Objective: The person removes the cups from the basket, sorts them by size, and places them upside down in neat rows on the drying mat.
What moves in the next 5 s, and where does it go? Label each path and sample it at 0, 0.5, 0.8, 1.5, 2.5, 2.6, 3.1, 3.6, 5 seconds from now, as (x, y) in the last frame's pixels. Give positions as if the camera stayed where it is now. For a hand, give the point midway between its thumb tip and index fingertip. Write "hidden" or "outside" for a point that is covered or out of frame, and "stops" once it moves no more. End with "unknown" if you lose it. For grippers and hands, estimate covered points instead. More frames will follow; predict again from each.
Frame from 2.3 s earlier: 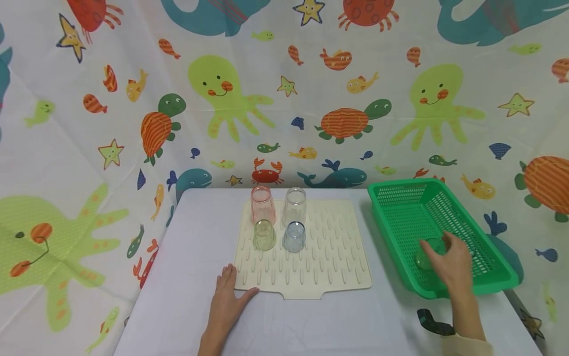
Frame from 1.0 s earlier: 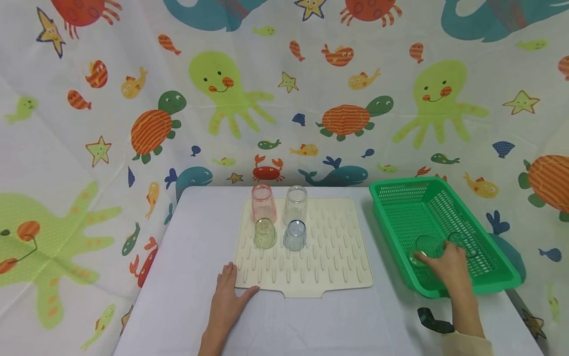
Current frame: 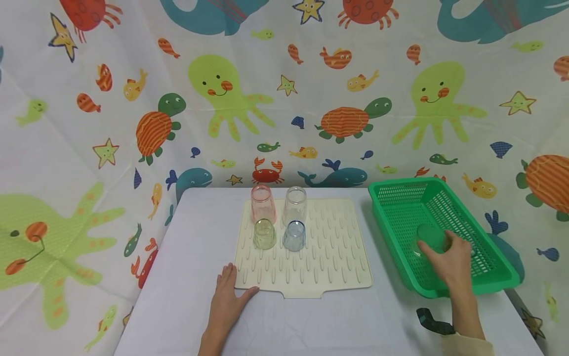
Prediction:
green transparent cup: (427, 240) (424, 231) (414, 229) (392, 231) (346, 237) (343, 237) (329, 238) (320, 240) (309, 247)
right hand: (433, 239) (429, 229) (420, 227) (394, 230) (344, 237) (340, 238) (328, 239) (318, 242) (306, 252)

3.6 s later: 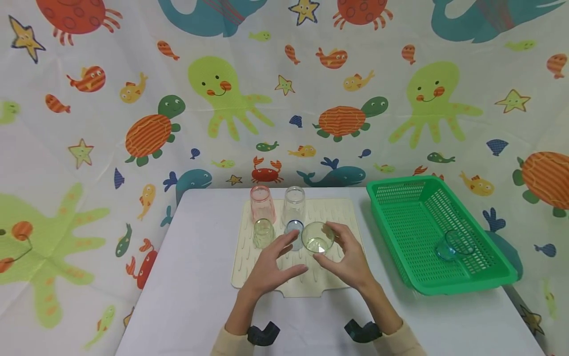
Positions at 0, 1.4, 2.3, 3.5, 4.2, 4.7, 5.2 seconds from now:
green transparent cup: (317, 238) (307, 245) (298, 251) (279, 257) (268, 255) (266, 257) (264, 259)
left hand: (298, 250) (300, 247) (284, 253) (257, 276) (238, 279) stops
right hand: (315, 240) (304, 250) (302, 258) (284, 252) (265, 252) (262, 253) (258, 255)

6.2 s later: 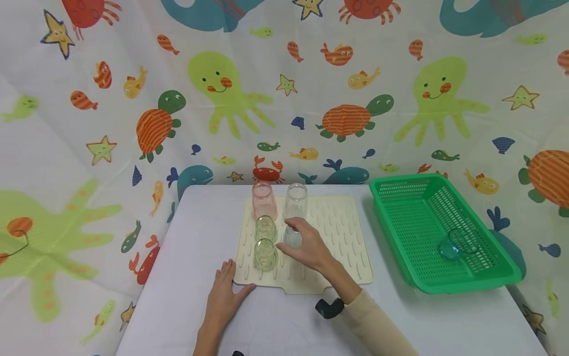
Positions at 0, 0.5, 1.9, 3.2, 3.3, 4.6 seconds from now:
right hand: (276, 235) (308, 223) (421, 212) (462, 236) (465, 236) (462, 247)

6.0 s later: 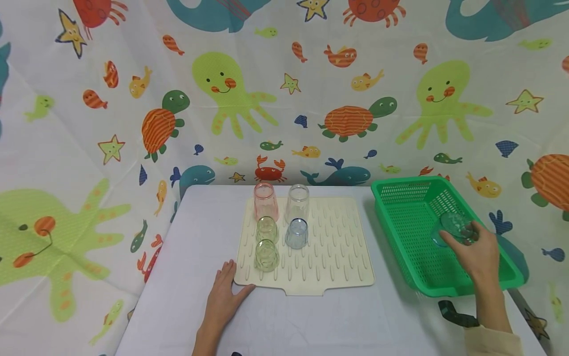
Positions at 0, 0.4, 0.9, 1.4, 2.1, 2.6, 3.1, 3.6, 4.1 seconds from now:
blue transparent cup: (453, 229) (447, 224) (432, 221) (408, 221) (362, 224) (345, 221) (332, 223) (322, 228) (320, 229)
right hand: (453, 227) (451, 222) (435, 222) (409, 222) (362, 224) (343, 221) (331, 223) (320, 229) (318, 230)

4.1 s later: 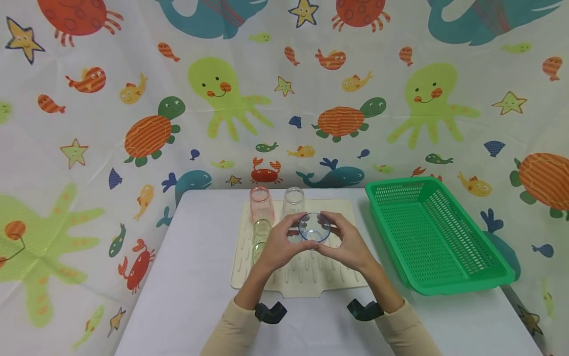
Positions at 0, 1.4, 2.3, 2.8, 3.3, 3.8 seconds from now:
blue transparent cup: (314, 228) (305, 234) (304, 236) (298, 249) (295, 256) (294, 259)
left hand: (308, 228) (285, 239) (238, 256) (239, 269) (240, 272) (240, 274)
right hand: (312, 230) (310, 232) (306, 233) (296, 244) (292, 253) (289, 256)

